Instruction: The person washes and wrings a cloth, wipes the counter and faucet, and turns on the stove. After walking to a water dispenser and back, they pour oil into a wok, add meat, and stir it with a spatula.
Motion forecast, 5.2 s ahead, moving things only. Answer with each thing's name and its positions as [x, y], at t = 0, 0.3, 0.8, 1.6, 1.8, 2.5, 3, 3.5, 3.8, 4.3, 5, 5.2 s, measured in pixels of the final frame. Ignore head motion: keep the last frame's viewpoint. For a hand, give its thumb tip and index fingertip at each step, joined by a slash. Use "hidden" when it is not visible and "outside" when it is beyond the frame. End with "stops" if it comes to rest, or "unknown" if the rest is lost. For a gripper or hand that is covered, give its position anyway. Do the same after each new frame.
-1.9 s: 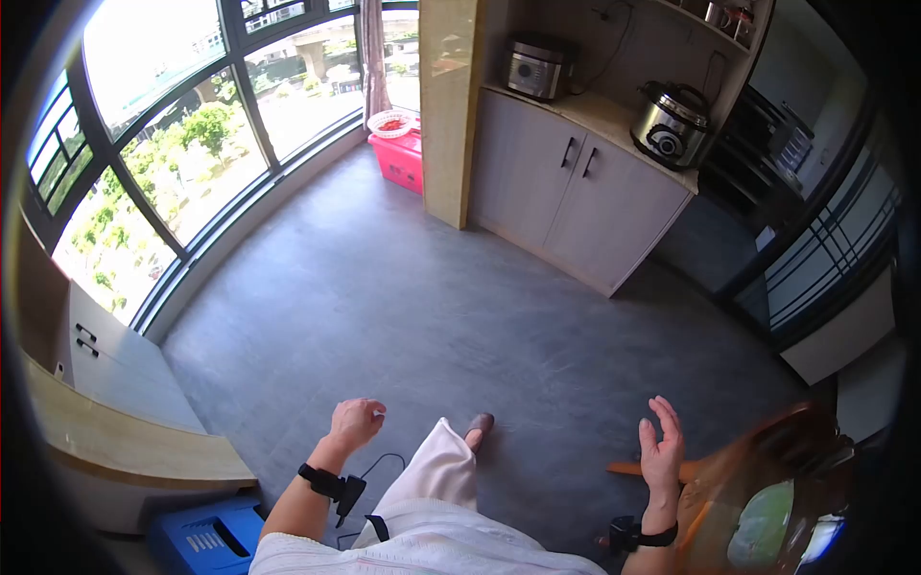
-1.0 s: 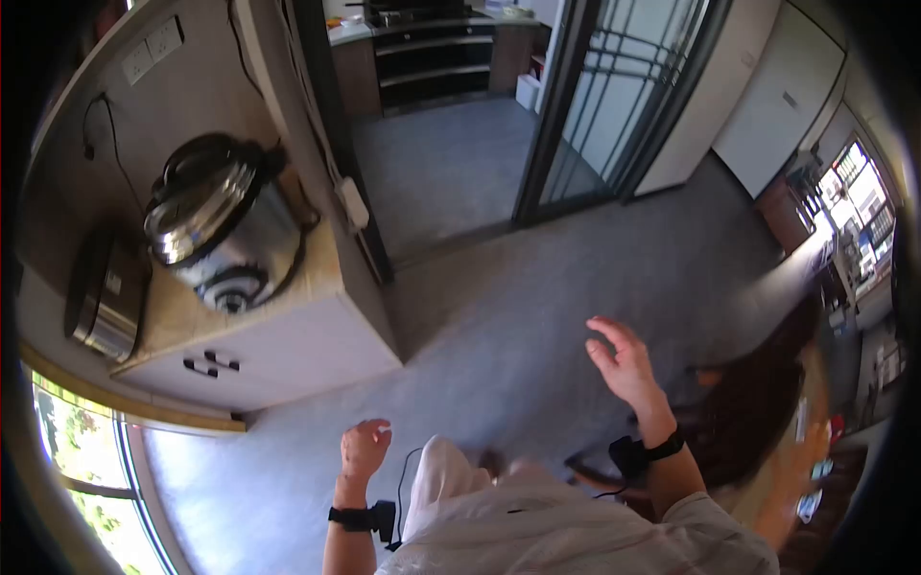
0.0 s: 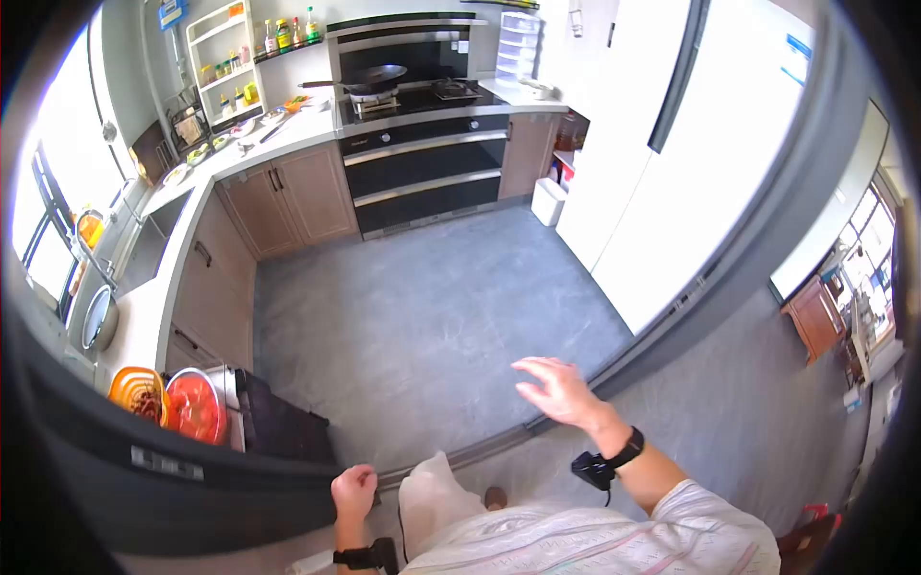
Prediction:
beige dish cloth: [243, 148] [243, 148] [243, 148] [243, 148] [243, 148] [232, 152] [225, 150] [225, 158] stops
left hand: [373, 477]/[372, 472] [337, 373]/[335, 371] [335, 226]/[336, 226] [272, 177]/[272, 177] [268, 160]/[268, 158] [238, 153]/[236, 150] [232, 139]/[233, 138] [240, 130]/[238, 138] [241, 131]/[242, 132] [243, 136]/[245, 137] [222, 130]/[219, 133] [213, 112]/[212, 113]
right hand: [523, 388]/[521, 367] [464, 265]/[463, 252] [465, 164]/[469, 158] [355, 131]/[356, 128] [349, 129]/[350, 127] [313, 123]/[314, 122] [297, 125]/[299, 124] [267, 129]/[263, 129] [272, 133]/[267, 133] [270, 132]/[269, 134] [279, 130]/[276, 132] [281, 134]/[278, 136]

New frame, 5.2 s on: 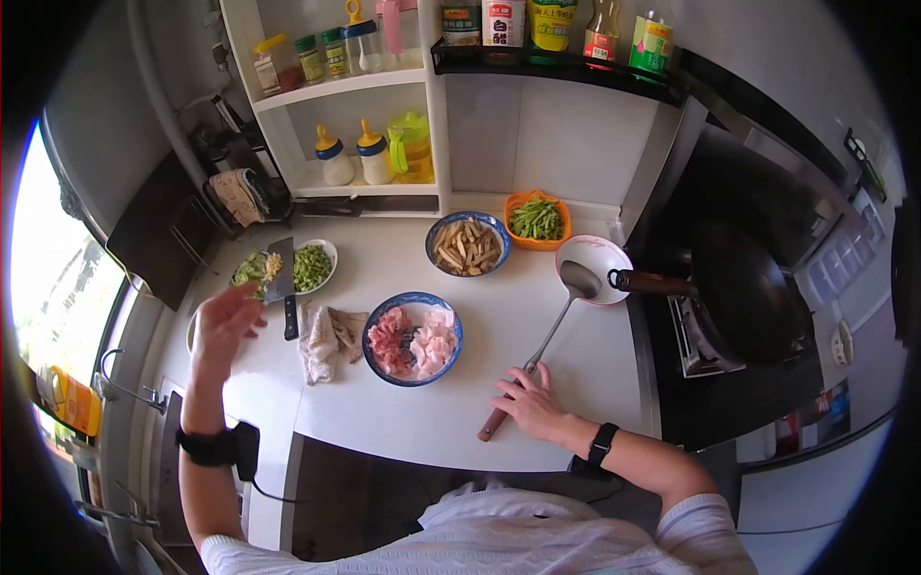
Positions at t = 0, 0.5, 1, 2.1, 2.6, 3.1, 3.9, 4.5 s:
oil jug with green lid: [412, 148] [412, 148] [417, 143] [526, 271] [762, 301] [757, 286] [752, 267] [744, 244]
left hand: [255, 303]/[257, 285] [374, 145]/[373, 149] [415, 128]/[417, 141] [468, 208]/[454, 273] [780, 241]/[767, 268] [791, 262]/[768, 267] [790, 249]/[762, 245] [781, 224]/[753, 221]
right hand: [511, 409]/[498, 404] [584, 445]/[577, 428] [630, 484]/[633, 468] [691, 456]/[690, 446] [739, 476]/[741, 465] [744, 493]/[747, 482] [748, 493]/[750, 482] [745, 502]/[748, 491]

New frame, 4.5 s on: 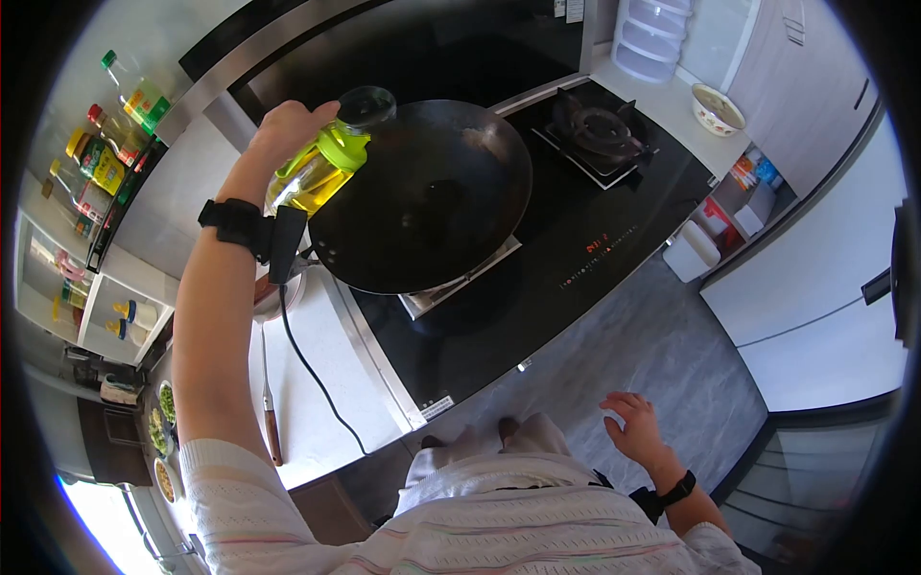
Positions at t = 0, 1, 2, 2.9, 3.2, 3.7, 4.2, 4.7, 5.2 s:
oil jug with green lid: [318, 170] [336, 200] [280, 236] [115, 368] [118, 327] [133, 304] stops
left hand: [338, 103]/[310, 136] [365, 127]/[335, 161] [208, 219]/[228, 266] [98, 369]/[110, 389] [102, 326]/[113, 338] [116, 299]/[126, 310] [131, 340]/[132, 336] [216, 455]/[214, 443] [223, 448]/[225, 446]
right hand: [609, 422]/[605, 409] [600, 414]/[593, 400] [565, 406]/[552, 395] [380, 435]/[369, 423] [354, 460]/[346, 448] [360, 477]/[349, 461] [342, 458]/[332, 445] [379, 441]/[369, 432] [443, 459]/[432, 448]

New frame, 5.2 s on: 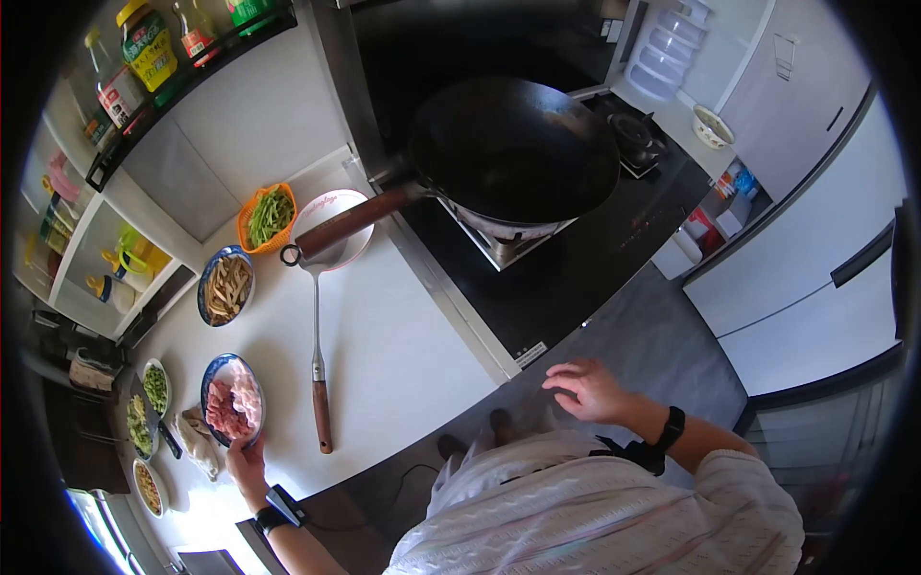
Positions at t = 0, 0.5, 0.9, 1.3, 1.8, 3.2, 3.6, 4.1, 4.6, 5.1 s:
blue-rimmed plate of raw meat: [232, 401] [266, 412] [339, 347] [423, 248] [467, 193] [252, 427] stops
metal spatula with wooden handle: [317, 349] [317, 349] [317, 349] [317, 349] [317, 349] [349, 370] [625, 281] [652, 108] [635, 110] [605, 93]
pale fatty pork slices: [246, 395] [293, 402] [376, 340] [447, 249] [524, 157] [527, 164] [527, 164] [527, 164] [527, 164] [480, 166]
left hand: [240, 439]/[243, 436] [266, 455]/[263, 431] [333, 398]/[327, 367] [421, 299]/[414, 270] [473, 231]/[461, 212] [263, 461]/[259, 450] [290, 472]/[285, 465] [392, 468]/[375, 460] [335, 408]/[323, 393] [295, 257]/[281, 246]
right hand: [559, 397]/[546, 388] [430, 415]/[412, 400] [373, 393]/[349, 349] [468, 269]/[450, 257] [528, 142]/[516, 148] [389, 429]/[392, 427] [697, 321]/[702, 318] [684, 99]/[677, 87] [667, 66]/[659, 74] [642, 76]/[635, 72]

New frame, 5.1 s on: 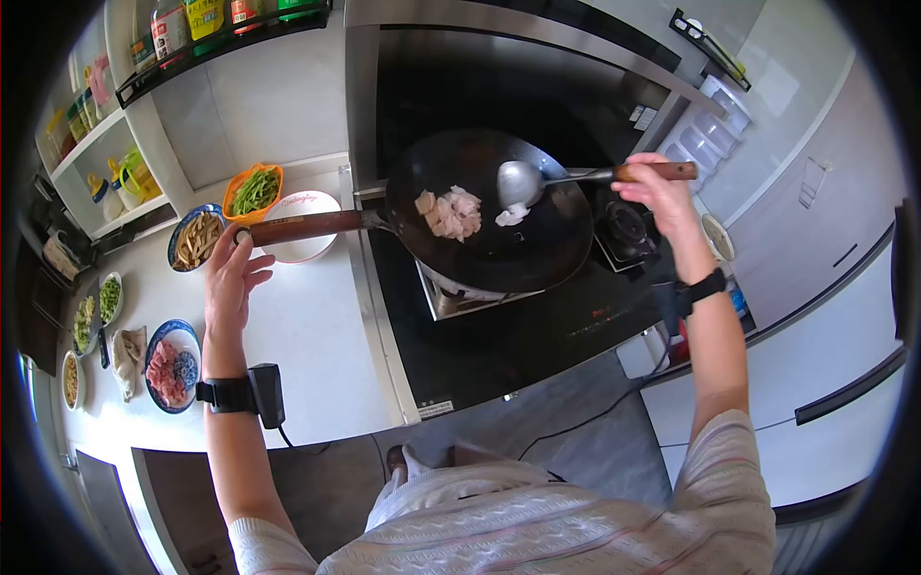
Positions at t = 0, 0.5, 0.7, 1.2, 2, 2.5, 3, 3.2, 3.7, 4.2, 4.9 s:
metal spatula with wooden handle: [593, 175] [551, 199] [606, 178] [573, 202] [551, 186] [555, 192] [610, 172] [578, 182] [603, 170] [572, 151] [596, 168]
pale fatty pork slices: [453, 214] [471, 230] [496, 217] [471, 226] [450, 227] [471, 222] [484, 220] [478, 221] [479, 224] [451, 216] [472, 216]
right hand: [632, 165]/[628, 160] [598, 192]/[594, 186] [636, 178]/[634, 172] [623, 191]/[621, 187] [607, 175]/[601, 167] [596, 190]/[591, 179] [647, 161]/[646, 156] [625, 168]/[622, 164] [640, 148]/[637, 145] [602, 142]/[598, 136] [630, 140]/[625, 137]

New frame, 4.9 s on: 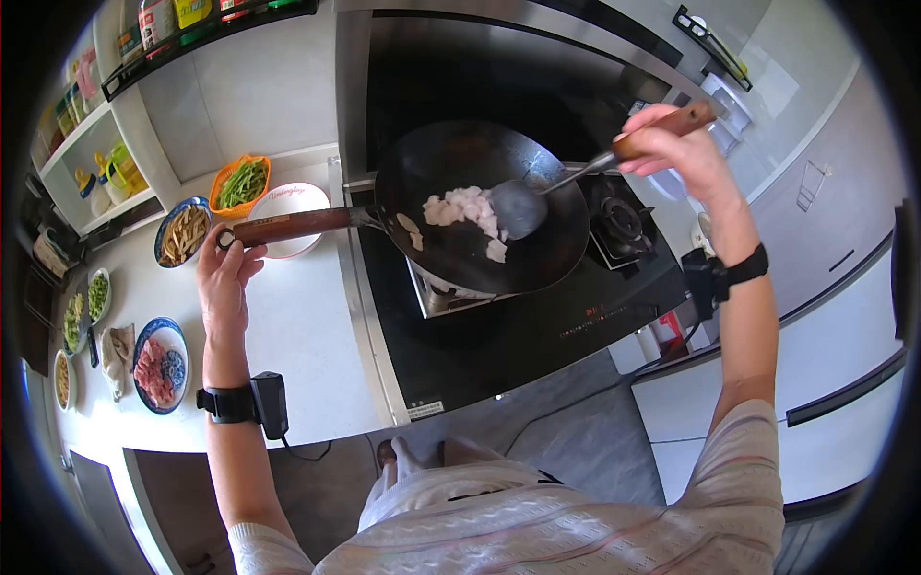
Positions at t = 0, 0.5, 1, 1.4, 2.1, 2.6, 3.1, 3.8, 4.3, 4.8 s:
metal spatula with wooden handle: [597, 165] [572, 144] [544, 183] [530, 162] [602, 172] [544, 163] [579, 158] [597, 197] [554, 238] [530, 318]
pale fatty pork slices: [465, 211] [460, 206] [475, 238] [485, 219] [484, 217] [456, 226] [490, 210] [494, 236] [487, 261] [448, 291]
left hand: [235, 242]/[228, 223] [236, 242]/[229, 223] [236, 241]/[228, 223] [236, 242]/[229, 223] [238, 243]/[228, 225] [237, 244]/[225, 227] [241, 294]/[226, 272] [303, 452]/[280, 429] [328, 521]/[303, 504] outside
right hand: [635, 138]/[630, 135] [604, 130]/[599, 125] [598, 174]/[591, 164] [584, 163]/[578, 153] [639, 133]/[634, 134] [594, 151]/[586, 144] [612, 149]/[607, 146] [643, 182]/[637, 177] [590, 260]/[585, 250] [560, 314]/[529, 308]

